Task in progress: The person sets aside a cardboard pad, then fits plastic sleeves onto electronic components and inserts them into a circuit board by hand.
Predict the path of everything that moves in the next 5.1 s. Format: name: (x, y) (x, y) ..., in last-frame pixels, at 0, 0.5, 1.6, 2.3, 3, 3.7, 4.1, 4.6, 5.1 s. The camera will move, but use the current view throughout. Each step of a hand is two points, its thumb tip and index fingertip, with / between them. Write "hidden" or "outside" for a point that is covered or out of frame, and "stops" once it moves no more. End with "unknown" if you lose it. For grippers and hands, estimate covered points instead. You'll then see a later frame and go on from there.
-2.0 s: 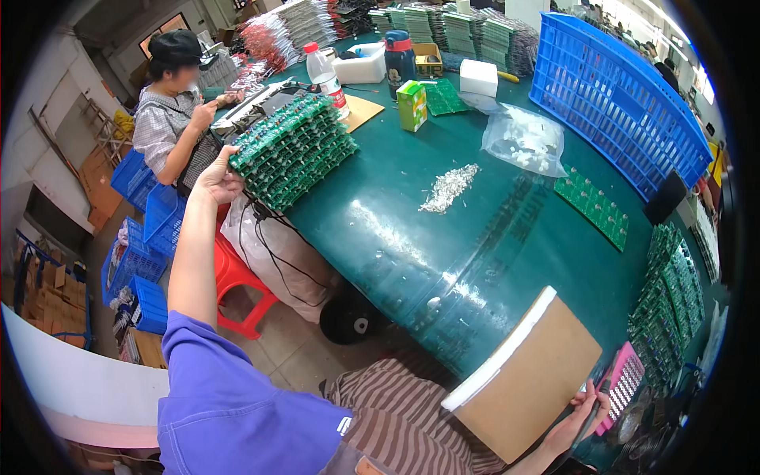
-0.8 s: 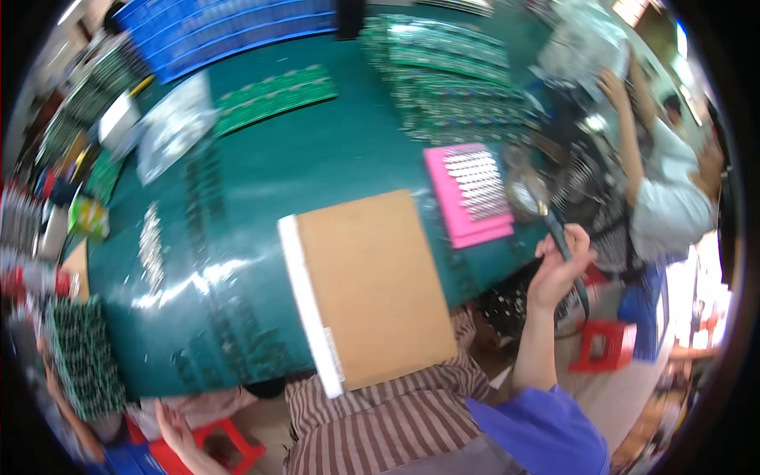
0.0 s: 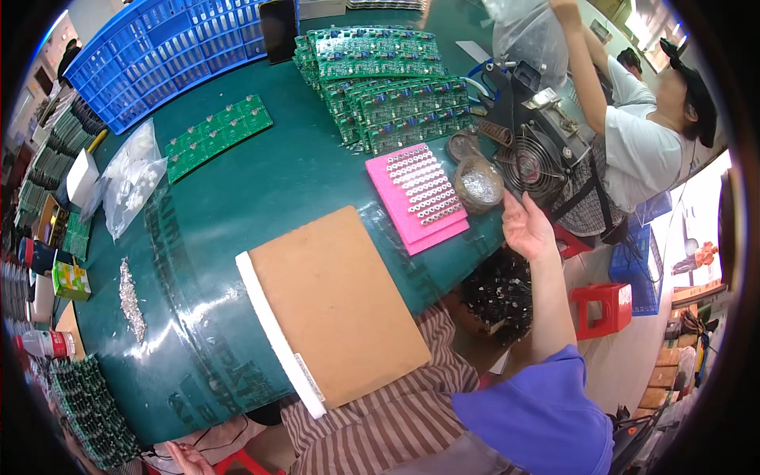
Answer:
brown cardboard pad with white edge: (332, 309) (332, 309) (308, 314) (122, 310) (114, 380) (97, 419) (85, 412) stops
green circuit board panel: hidden hidden (353, 48) (354, 44) (251, 150) (245, 304) (263, 297) stops
left hand: (168, 444)/(174, 446) (163, 441)/(167, 437) (285, 363)/(240, 324) (110, 354)/(101, 339) (105, 426)/(87, 408) unknown
right hand: (526, 191)/(503, 188) (423, 373)/(400, 324) (392, 409)/(353, 381) (385, 63)/(377, 22) (303, 134)/(288, 98) (277, 353)/(269, 335) (323, 300)/(320, 289) (351, 291)/(348, 281) (329, 295)/(328, 284)

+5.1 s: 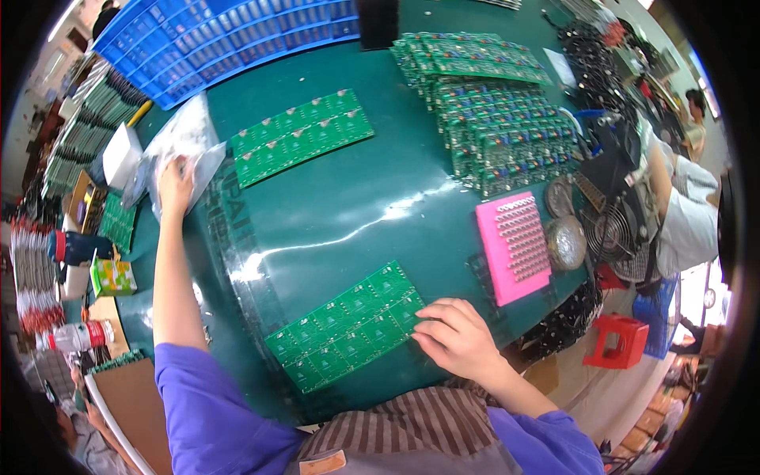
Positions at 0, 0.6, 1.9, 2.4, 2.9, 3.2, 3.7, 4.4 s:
clear plastic bag of sleeves: (184, 152) (181, 151) (189, 180) stops
handful of white plastic sleeves: hidden hidden (247, 266) (240, 303) (317, 343) (345, 352) (382, 355) (388, 345)
small metal electronic component: hidden hidden hidden hidden hidden hidden (514, 216) (415, 329)
left hand: (189, 161)/(181, 158) (189, 167)/(183, 163) (237, 229)/(229, 240) (228, 275)/(231, 281) (309, 309)/(321, 318) (336, 316)/(356, 324) (378, 321)/(400, 327) (396, 325)/(413, 333)
right hand: (422, 333)/(426, 327) (473, 301)/(480, 298) (403, 331)/(400, 322) (298, 307)/(293, 305) (328, 354)/(313, 343) (473, 249)/(475, 243) (508, 214)/(510, 213) (422, 333)/(419, 325)

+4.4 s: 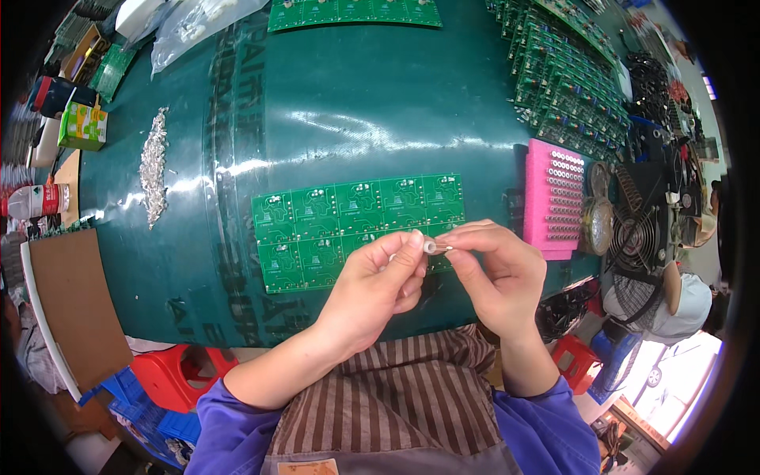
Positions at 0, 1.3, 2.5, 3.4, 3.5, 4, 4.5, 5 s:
handful of white plastic sleeves: (395, 261) (390, 280) (391, 275) (378, 265) (378, 265) (373, 265) (371, 265) (377, 273)
small metal electronic component: (442, 247) (448, 175) stops
small metal electronic component: hidden hidden hidden (465, 235) (434, 255) (430, 244) (426, 249) (416, 220)
left hand: (416, 235)/(432, 254) (397, 237)/(425, 232) (392, 226)/(425, 231) (407, 230)/(430, 232) (411, 234)/(434, 229) (408, 237)/(429, 227) (407, 242)/(426, 229) (399, 251)/(418, 236)
right hand: (447, 256)/(449, 241) (463, 172)/(459, 165) (455, 181)/(458, 171) (473, 234)/(475, 221) (444, 259)/(445, 245) (442, 249)/(439, 232) (434, 255)/(434, 239) (425, 223)/(428, 213)

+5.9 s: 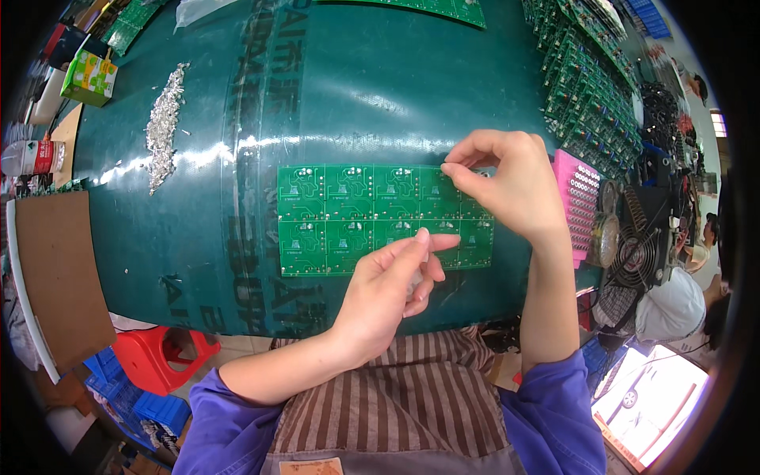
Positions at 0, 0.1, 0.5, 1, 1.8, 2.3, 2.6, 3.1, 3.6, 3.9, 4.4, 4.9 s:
handful of white plastic sleeves: (413, 280) (412, 279) (410, 280) (407, 282) (408, 271) (402, 270) (390, 272) (385, 281) (382, 287) (380, 290) (376, 296) (374, 272)
small metal electronic component: hidden hidden hidden hidden hidden (464, 260) (450, 262) (409, 169) (402, 166) (399, 168) (405, 165) (405, 165)
left hand: (423, 234)/(449, 241) (422, 237)/(446, 237) (426, 241)/(447, 236) (415, 238)/(441, 244) (439, 249)/(453, 245) (437, 256)/(450, 248) (433, 260)/(442, 246) (382, 236)/(412, 230) (391, 240)/(414, 251) (390, 243)/(419, 251) (390, 250)/(409, 238) (404, 242)/(418, 233)
right hand: (457, 168)/(457, 161) (456, 168)/(456, 161) (456, 172)/(464, 171) (451, 183)/(460, 182) (566, 203)/(571, 199) (465, 270)/(472, 254) (458, 268)/(464, 259) (429, 172)/(430, 164) (418, 166)/(418, 160) (414, 171)/(417, 165) (511, 177)/(519, 172) (573, 189)/(576, 185)

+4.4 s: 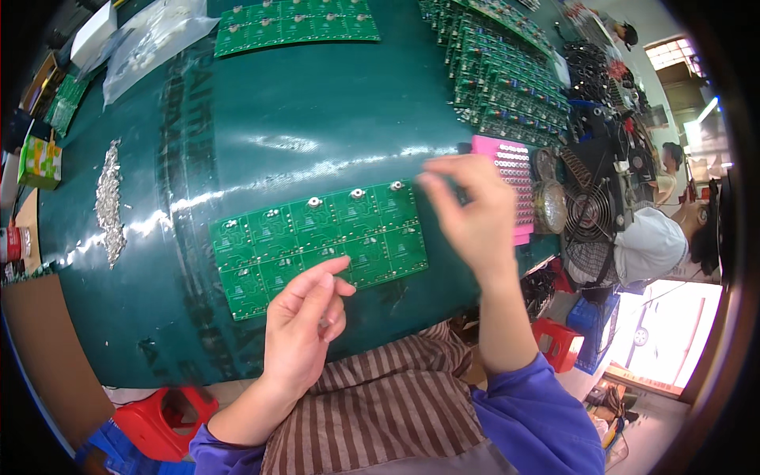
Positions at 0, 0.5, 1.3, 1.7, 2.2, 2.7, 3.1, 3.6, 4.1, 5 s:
handful of white plastic sleeves: (324, 321) (316, 299) (320, 301) (312, 310) (311, 309) (308, 314) (308, 313) (310, 309) (316, 307) (256, 304)
small metal electronic component: hidden (503, 156) (369, 277) (302, 215) (282, 192) (278, 197) stops
small metal electronic component: hidden hidden hidden hidden hidden hidden hidden hidden (506, 152) (279, 274)
left hand: (325, 276)/(344, 260) (335, 266)/(349, 254) (351, 282)/(363, 261) (304, 270)/(320, 244) (291, 263)/(325, 256) (293, 262)/(330, 268) (294, 269)/(328, 259) (327, 287)/(347, 287) (342, 280)/(366, 265) (272, 276)/(290, 268)
right hand: (430, 178)/(436, 171) (502, 171)/(504, 166) (376, 282)/(374, 267) (318, 215)/(315, 205) (293, 189)/(290, 180) (294, 195)/(292, 186) (293, 200)/(296, 196) (499, 150)/(506, 146) (503, 159)/(504, 157) (297, 264)/(294, 255)

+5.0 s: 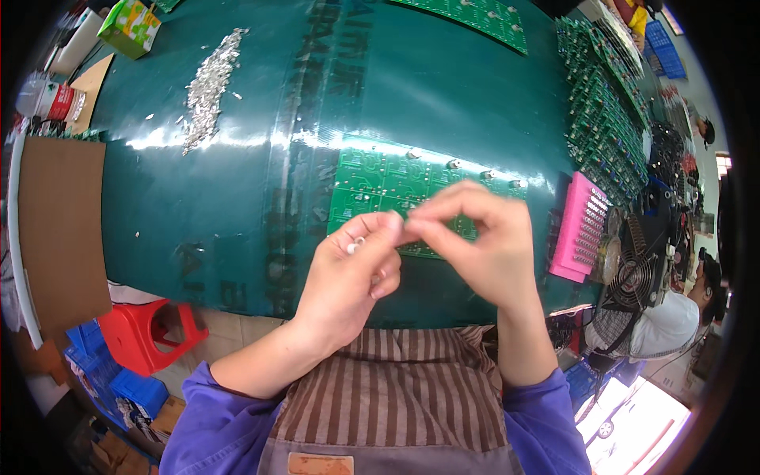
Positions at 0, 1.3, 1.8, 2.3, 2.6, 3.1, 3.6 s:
handful of white plastic sleeves: (355, 246) (369, 263) (381, 286) (406, 275) (416, 275) (403, 272) (396, 277)
small metal electronic component: (404, 222) (364, 138) (370, 145) stops
small metal electronic component: hidden hidden hidden (594, 197) (526, 246) (462, 271) (450, 275)
left hand: (391, 222)/(404, 222) (368, 220)/(401, 208) (380, 237)/(410, 246) (440, 270)/(453, 254) (448, 275)/(459, 257) (441, 272)/(451, 251) (437, 277)/(444, 247)
right hand: (422, 220)/(423, 210) (379, 138)/(382, 134) (554, 185)/(561, 174) (593, 201)/(595, 202) (533, 244)/(532, 233) (468, 279)/(473, 269) (450, 280)/(458, 271)

